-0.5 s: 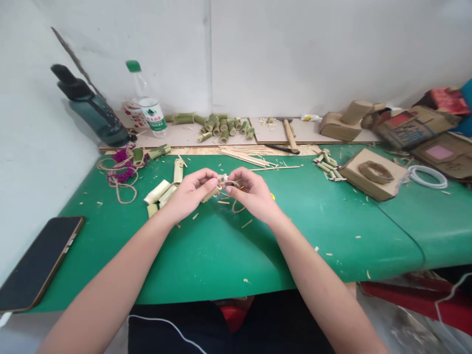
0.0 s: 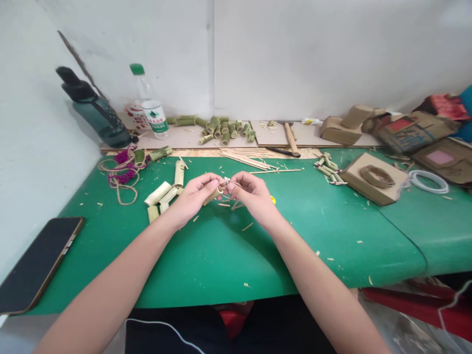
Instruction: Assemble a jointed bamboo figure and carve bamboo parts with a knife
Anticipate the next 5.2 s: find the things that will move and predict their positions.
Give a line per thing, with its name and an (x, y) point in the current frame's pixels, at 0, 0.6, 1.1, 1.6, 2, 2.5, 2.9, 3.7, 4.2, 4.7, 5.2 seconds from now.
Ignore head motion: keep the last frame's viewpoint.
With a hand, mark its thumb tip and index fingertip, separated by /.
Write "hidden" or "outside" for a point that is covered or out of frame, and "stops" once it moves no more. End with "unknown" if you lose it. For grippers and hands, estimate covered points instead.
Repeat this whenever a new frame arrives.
brown twine strand: (234, 203) (233, 203) (230, 203) (227, 200) (221, 200) (227, 198) (228, 199) (222, 198) (226, 208) (229, 211) (230, 211)
short thin bamboo peg: (223, 184) (223, 183) (220, 181) (220, 185) (218, 187) (221, 191) (222, 186) (213, 181) (217, 186) (214, 188) (219, 190)
left hand: (224, 181)/(224, 184) (224, 181)/(222, 182) (219, 181)/(218, 182) (219, 183)/(220, 184) (220, 183)/(218, 187) (224, 186)/(222, 187) (231, 198)/(223, 186) (222, 187)/(217, 171) (225, 193)/(225, 179) (226, 190)/(222, 188) (223, 185)/(220, 191)
right hand: (226, 184)/(231, 188) (224, 188)/(229, 192) (225, 192)/(229, 195) (226, 200)/(229, 201) (225, 207)/(226, 208) (225, 197)/(231, 199) (227, 196)/(232, 199) (224, 205)/(226, 208) (222, 189)/(226, 196) (220, 194)/(223, 196) (220, 195)/(224, 194)

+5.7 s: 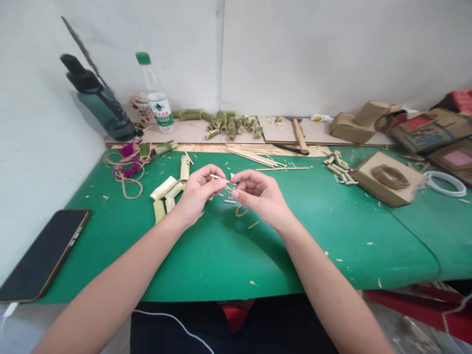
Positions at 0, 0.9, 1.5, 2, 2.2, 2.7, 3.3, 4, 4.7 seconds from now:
brown twine strand: (239, 208) (238, 208) (238, 206) (246, 218) (248, 218) (228, 189) (228, 185) (247, 172) (257, 167)
left hand: (229, 180)/(223, 181) (217, 165)/(227, 177) (229, 183)/(226, 186) (223, 182)/(223, 188) (222, 181)/(223, 186) (219, 171)/(223, 180) (217, 170)/(221, 175) (219, 184)/(224, 186) (231, 195)/(237, 189)
right hand: (229, 194)/(233, 184) (230, 189)/(234, 187) (236, 185)/(232, 189) (229, 191)/(238, 204) (228, 191)/(238, 203) (226, 188)/(233, 202) (227, 189)/(234, 197) (267, 159)/(265, 168) (269, 159)/(266, 166)

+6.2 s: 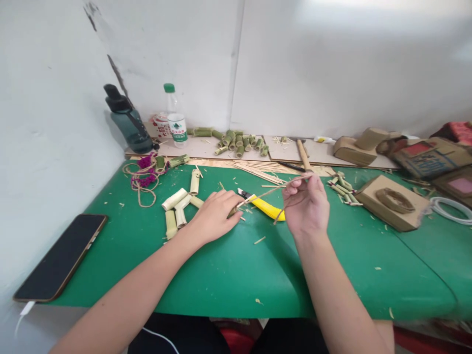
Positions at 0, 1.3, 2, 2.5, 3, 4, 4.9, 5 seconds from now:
brown twine strand: (277, 188) (282, 187) (287, 193) (288, 194) (289, 195) (244, 191) (249, 192) (245, 195)
left hand: (240, 212)/(243, 207) (233, 202)/(240, 198) (241, 217)/(248, 213) (240, 214)/(248, 209) (240, 213)/(248, 208) (233, 194)/(234, 199) (235, 205)/(235, 210) (236, 207)/(236, 211)
right hand: (313, 172)/(306, 177) (322, 172)/(315, 181) (327, 176)/(321, 185) (328, 179)/(324, 186) (329, 181)/(326, 187) (252, 193)/(250, 183) (253, 191)/(251, 193) (248, 194)/(245, 195)

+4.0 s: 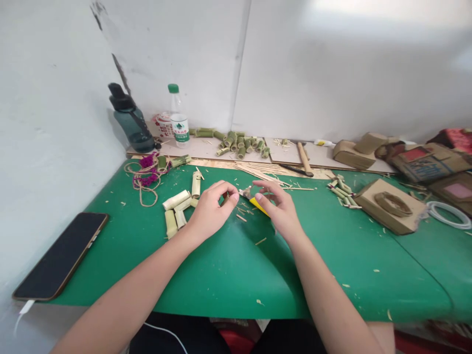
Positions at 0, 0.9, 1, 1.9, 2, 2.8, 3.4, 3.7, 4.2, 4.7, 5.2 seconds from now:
brown twine strand: (247, 192) (252, 193) (248, 196) (249, 182) (249, 183) (257, 199) (257, 202) stops
left hand: (236, 195)/(237, 200) (237, 205)/(238, 210) (238, 207)/(238, 211) (246, 200)/(248, 193) (249, 202)/(251, 198) (249, 203)/(241, 201) (244, 197)/(246, 198) (243, 201)/(242, 202) (241, 205)/(241, 207) stops
right hand: (255, 194)/(253, 184) (256, 192)/(253, 194) (250, 195)/(248, 196) (249, 197)/(245, 195) (247, 199)/(243, 197) (249, 196)/(250, 202) (245, 201)/(246, 204) (244, 202)/(247, 206) (244, 204)/(246, 207) stops

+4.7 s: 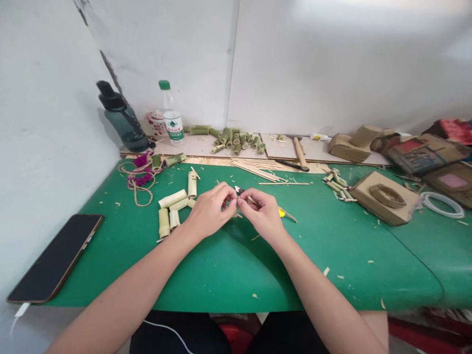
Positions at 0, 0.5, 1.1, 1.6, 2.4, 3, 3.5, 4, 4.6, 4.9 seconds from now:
brown twine strand: (251, 201) (249, 200) (288, 215) (251, 201) (252, 199) (249, 201) (251, 199) stops
left hand: (234, 201)/(233, 202) (232, 202)/(231, 203) (235, 201)/(233, 204) (232, 201)/(232, 202) (234, 200)/(233, 201) (230, 201)/(231, 202) (234, 200)/(235, 198) (235, 193)/(234, 199) (231, 192)/(232, 195) (234, 197)/(237, 198)

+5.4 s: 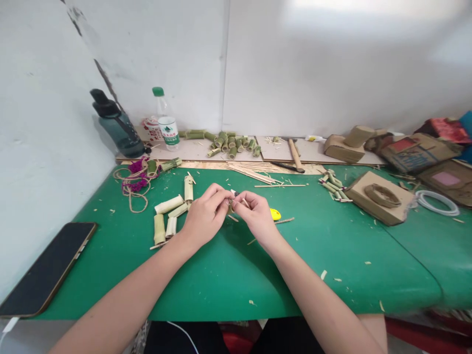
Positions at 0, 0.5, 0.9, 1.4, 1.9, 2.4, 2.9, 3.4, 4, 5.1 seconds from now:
brown twine strand: (243, 202) (244, 200) (243, 200) (239, 199) (235, 200) (241, 203) (237, 202) (233, 205) (235, 204) (241, 201)
left hand: (226, 200)/(235, 199) (227, 202)/(233, 200) (229, 200)/(233, 200) (233, 204)/(236, 203) (231, 199)/(228, 204) (229, 197)/(226, 201) (230, 199)/(232, 202) (235, 205)/(231, 217) (231, 204)/(230, 213) (230, 199)/(224, 213)
right hand: (231, 202)/(236, 207) (234, 200)/(237, 204) (230, 199)/(235, 203) (239, 194)/(241, 199) (233, 195)/(237, 203) (227, 202)/(232, 204) (232, 200)/(237, 205) (231, 201)/(234, 201) (235, 202)/(237, 203) (231, 200)/(235, 204)

